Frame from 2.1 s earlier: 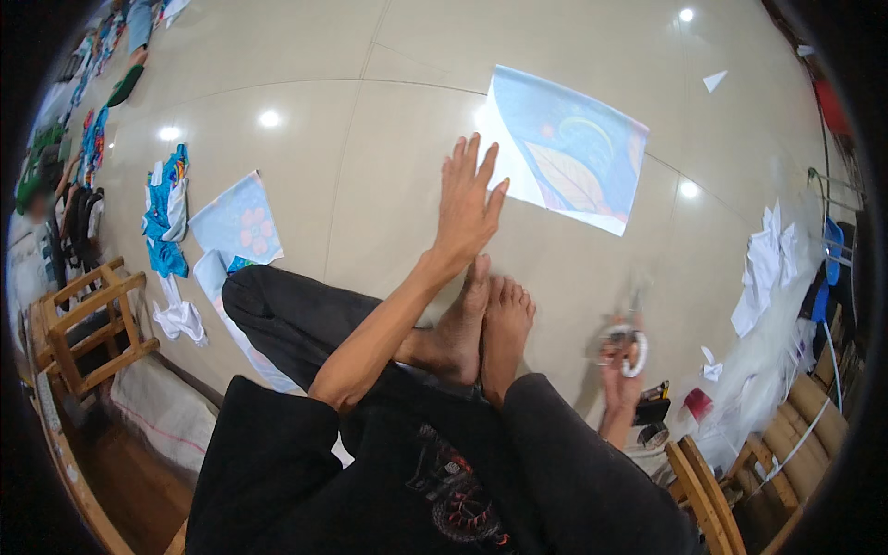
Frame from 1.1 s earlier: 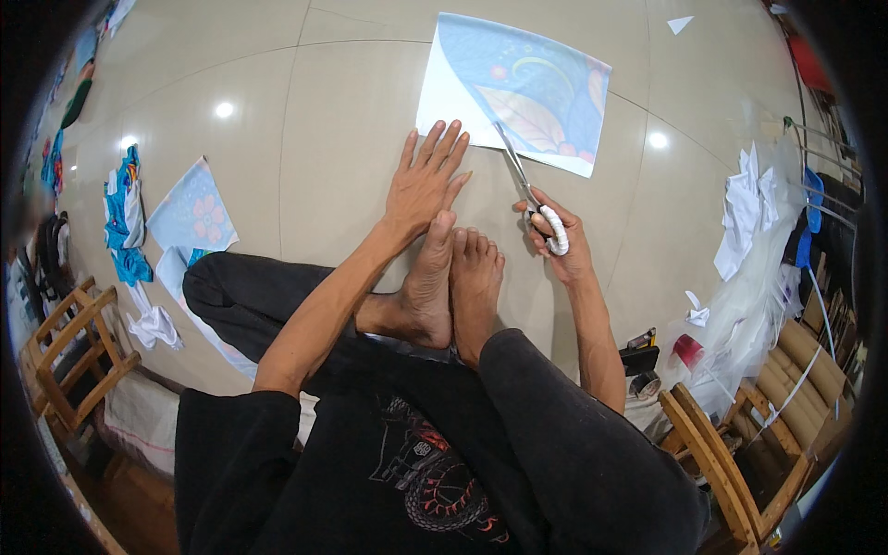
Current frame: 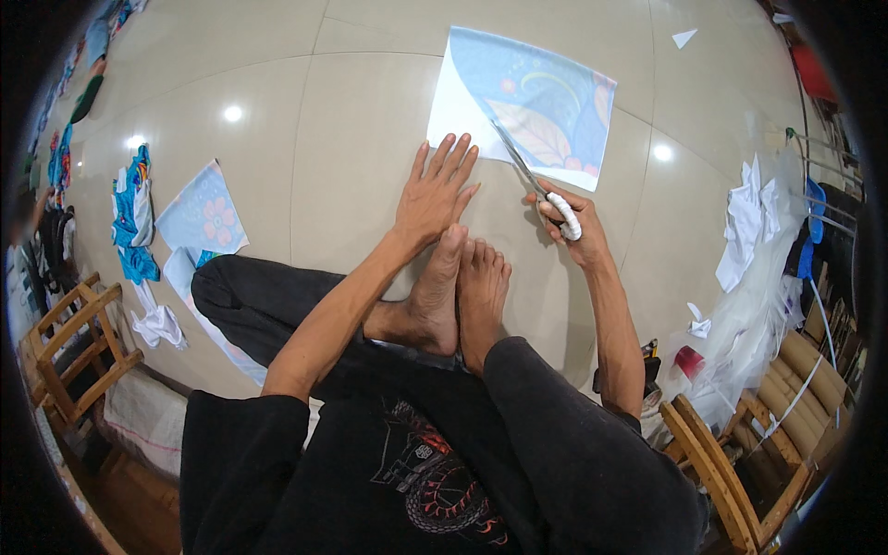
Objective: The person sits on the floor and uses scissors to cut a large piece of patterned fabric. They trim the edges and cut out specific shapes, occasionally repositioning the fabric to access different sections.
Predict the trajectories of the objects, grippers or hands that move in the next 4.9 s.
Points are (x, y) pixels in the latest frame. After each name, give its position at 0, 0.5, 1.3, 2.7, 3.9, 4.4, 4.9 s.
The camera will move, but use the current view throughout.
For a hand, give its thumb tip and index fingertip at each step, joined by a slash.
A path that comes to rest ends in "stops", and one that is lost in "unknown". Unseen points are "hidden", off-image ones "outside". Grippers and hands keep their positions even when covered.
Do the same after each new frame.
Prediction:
scissors with white-wrapped handle: (541, 191) (529, 177) (509, 152) (472, 115) (470, 117) (466, 107) (461, 96)
right hand: (539, 205)/(535, 180) (530, 190)/(525, 166) (506, 163)/(506, 144) (465, 123)/(469, 110) (465, 125)/(469, 110) (455, 113)/(462, 100) (450, 101)/(457, 89)

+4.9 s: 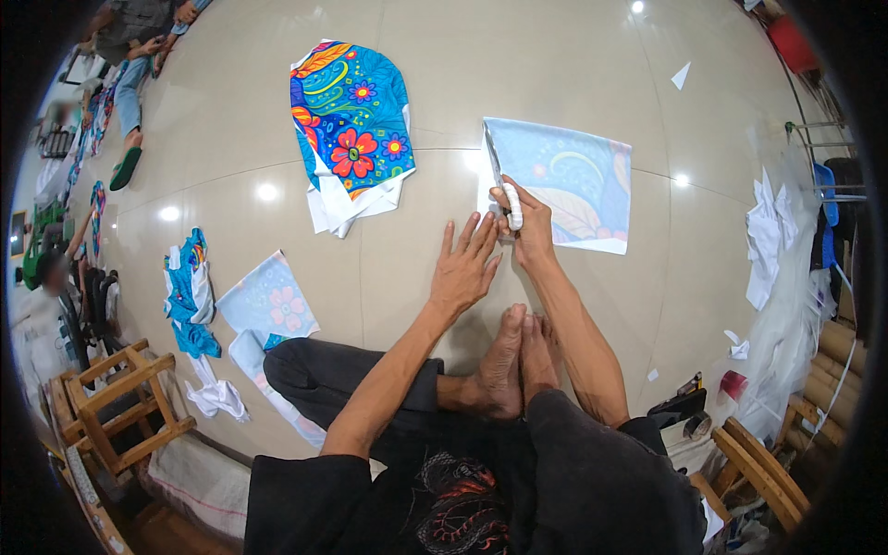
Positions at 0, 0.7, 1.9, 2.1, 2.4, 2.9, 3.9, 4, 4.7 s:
scissors with white-wrapped handle: (504, 187) (623, 251) (604, 309) (596, 307) (608, 296) (612, 285) (620, 280) (619, 280) (619, 257)
pale blue folded fabric panel: (562, 183) (569, 177) (535, 200) stops
triangular white fabric offcut: hidden (397, 198) (737, 189) stops
left hand: (497, 258)/(495, 224) (425, 217)/(417, 209) (585, 201)/(575, 160) unknown
right hand: (496, 194)/(499, 180) (622, 248)/(615, 230) (603, 322)/(600, 300) (599, 317)/(596, 295) (608, 307)/(605, 283) (609, 291)/(610, 267) (613, 288)/(618, 262) (613, 288)/(618, 262) (611, 265)/(615, 244)

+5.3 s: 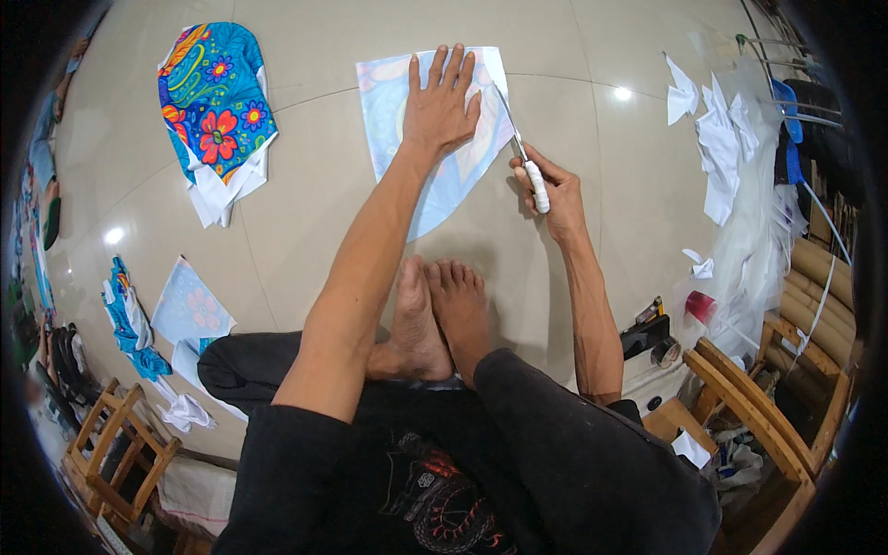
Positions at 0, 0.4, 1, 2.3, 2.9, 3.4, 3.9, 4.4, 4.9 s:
scissors with white-wrapped handle: (526, 161) (519, 143) (514, 136) (488, 114) (517, 141) (614, 217) (585, 189) (544, 196) (530, 199)
pale blue folded fabric panel: (429, 130) (427, 131) (427, 133) (425, 131) (428, 133) (425, 152) (193, 297) (193, 303) (182, 295)
left hand: (477, 95)/(469, 55) (477, 94)/(471, 55) (476, 97)/(470, 56) (468, 95)/(470, 55) (469, 95)/(470, 58) (424, 123)/(390, 88) (189, 291)/(180, 297) (210, 266)/(177, 289) (138, 287)/(122, 334)
right hand: (516, 171)/(521, 147) (510, 154)/(514, 134) (505, 146)/(509, 126) (478, 126)/(488, 108) (508, 145)/(511, 129) (617, 211)/(620, 194) (598, 177)/(589, 161) (551, 188)/(555, 168) (535, 189)/(549, 164)

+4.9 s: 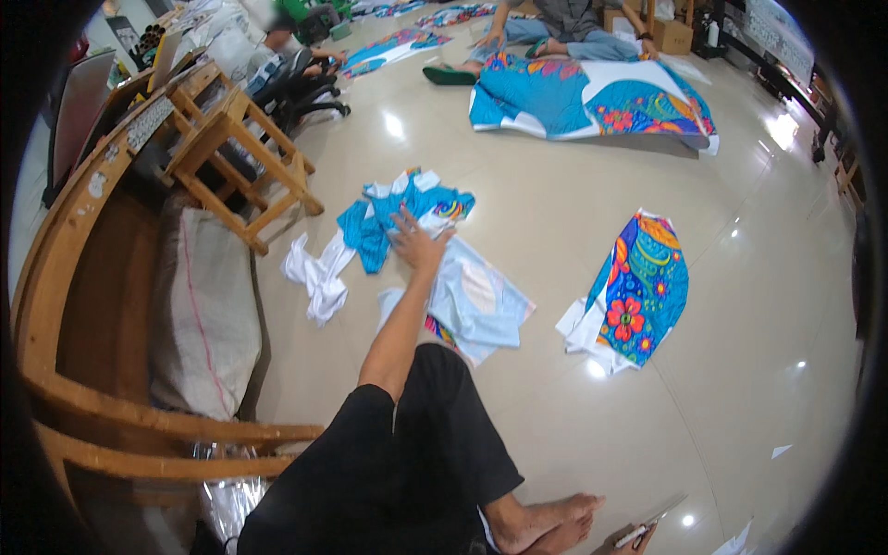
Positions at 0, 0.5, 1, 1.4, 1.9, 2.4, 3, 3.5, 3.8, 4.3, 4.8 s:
scissors with white-wrapped handle: (645, 527) (648, 520) (640, 518) (642, 522) (656, 524) outside outside stops
large bright floral fabric with white margins: (634, 291) (634, 291) (634, 291) (634, 291) (640, 325) (647, 406) (622, 409) (630, 417) (653, 467) (636, 433) (632, 449)
crumpled teal and white fabric: (405, 212) (421, 226) (429, 211) (395, 181) stops
left hand: (456, 234)/(402, 212) (406, 204)/(407, 205) (430, 239)/(397, 213) (408, 168)/(390, 151) (645, 396)/(644, 352) (604, 375)/(611, 352) (535, 405)/(523, 412) (576, 430)/(565, 426) (636, 430)/(633, 439) (611, 460)/(609, 459) (611, 420)/(618, 422)
right hand: (642, 525)/(659, 521) (627, 514)/(641, 512) (630, 504)/(645, 501) (642, 534)/(654, 531) (635, 540)/(655, 537) outside (692, 461)/(688, 460) (620, 457)/(617, 461) (706, 508)/(702, 501) (605, 473)/(601, 469) (618, 481)/(620, 475)

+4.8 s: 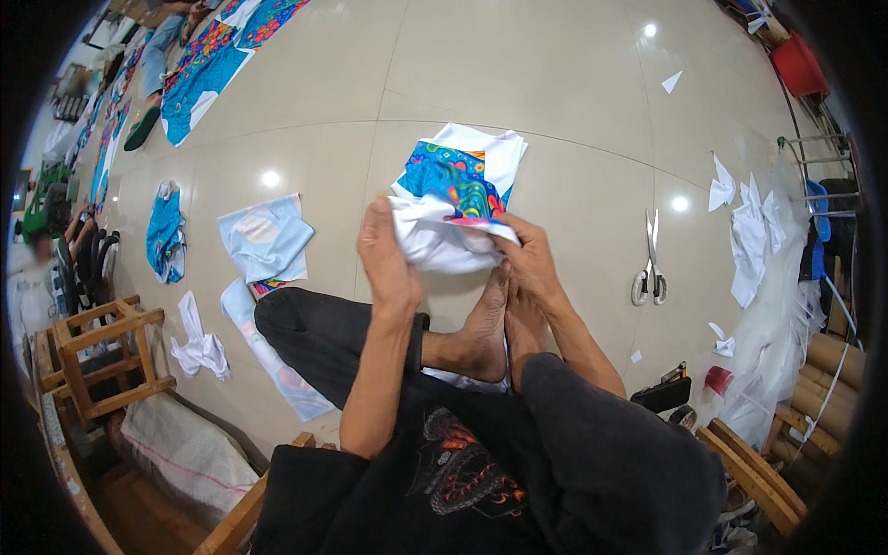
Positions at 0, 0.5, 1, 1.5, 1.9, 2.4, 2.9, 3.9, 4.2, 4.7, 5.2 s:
scissors with white-wrapped handle: (651, 264) (651, 264) (651, 264) (651, 264) (643, 257) (643, 267) (636, 263) (636, 98) (593, 105) (621, 95) (586, 231)
large bright floral fabric with white margins: (455, 197) (481, 204) (483, 32) (491, 108) (474, 115) (477, 111) (481, 114) (518, 111) (507, 112) (531, 108) (571, 117)
left hand: (380, 199)/(401, 193) (285, 197)/(301, 160) (174, 94)/(180, 61) (304, 182)/(318, 148) (384, 192)/(370, 157) (409, 189)/(387, 164) (406, 192)/(383, 168) (407, 125)/(373, 111) (401, 17)/(372, 7) (500, 59)/(486, 36) (521, 241)/(531, 210)
right hand: (488, 233)/(487, 227) (669, 191)/(665, 170) (752, 140)/(745, 107) (670, 194)/(666, 166) (642, 287)/(653, 272) (650, 296)/(668, 281) (631, 284)/(659, 265) (625, 133)/(632, 107) (608, 179)/(617, 152) (633, 136)/(640, 115) (575, 294)/(582, 265)

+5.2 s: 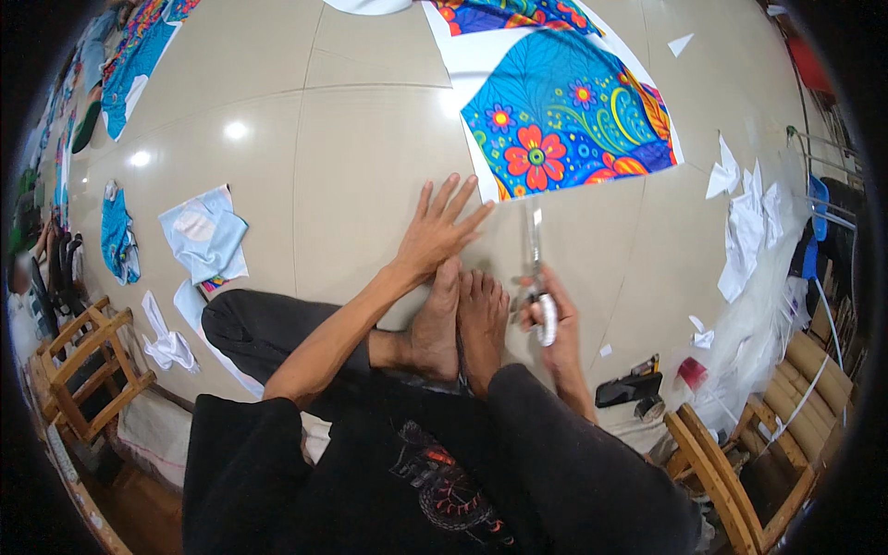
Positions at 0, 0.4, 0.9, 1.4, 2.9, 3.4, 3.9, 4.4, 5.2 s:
scissors with white-wrapped handle: (540, 286) (512, 271) (506, 271) (520, 261) (519, 229) (512, 203) (507, 186) (547, 173) (524, 323)
large bright floral fabric with white margins: (548, 76) (551, 81) (548, 83) (546, 86) (540, 88) (542, 85) (542, 85) (535, 69) (555, 153)
small white fabric strip: hidden hidden hidden hidden hidden (481, 179) (478, 178) (358, 217) (287, 223)
right hand: (535, 298)/(548, 259) (514, 285)/(520, 253) (497, 283)/(508, 252) (518, 277)/(521, 246) (519, 240)/(516, 210) (513, 214)/(509, 185) (507, 198)/(503, 170) (546, 193)/(560, 157) (533, 333)/(541, 298)

